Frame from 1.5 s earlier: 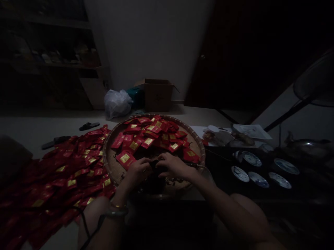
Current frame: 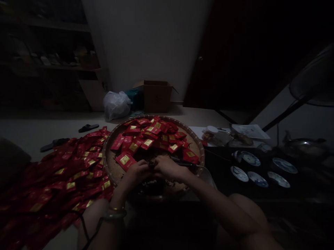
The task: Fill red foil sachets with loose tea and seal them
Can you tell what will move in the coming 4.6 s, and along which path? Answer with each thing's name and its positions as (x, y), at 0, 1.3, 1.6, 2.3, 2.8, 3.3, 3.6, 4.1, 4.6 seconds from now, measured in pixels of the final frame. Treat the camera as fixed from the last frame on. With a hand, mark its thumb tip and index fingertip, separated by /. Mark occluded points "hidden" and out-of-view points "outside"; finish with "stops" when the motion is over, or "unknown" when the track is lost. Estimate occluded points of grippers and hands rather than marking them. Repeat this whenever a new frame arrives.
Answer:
black handheld heat sealer: (183, 163) (183, 163) (183, 163) (183, 163) (183, 163) (183, 163) (184, 164) (172, 158) (164, 163)
left hand: (151, 172)/(151, 173) (152, 163)/(146, 162) (152, 162)/(149, 162) (153, 166)/(152, 163) (155, 164)/(152, 165) (158, 170)/(157, 167) (158, 168)/(157, 166) (160, 171)/(158, 169) (160, 173)/(159, 168)
right hand: (153, 176)/(156, 174) (157, 159)/(159, 161) (159, 158)/(159, 160) (156, 162)/(156, 161) (154, 164)/(155, 164) (156, 157)/(154, 158) (178, 168)/(176, 158) (167, 161)/(164, 152) (159, 165)/(156, 164)

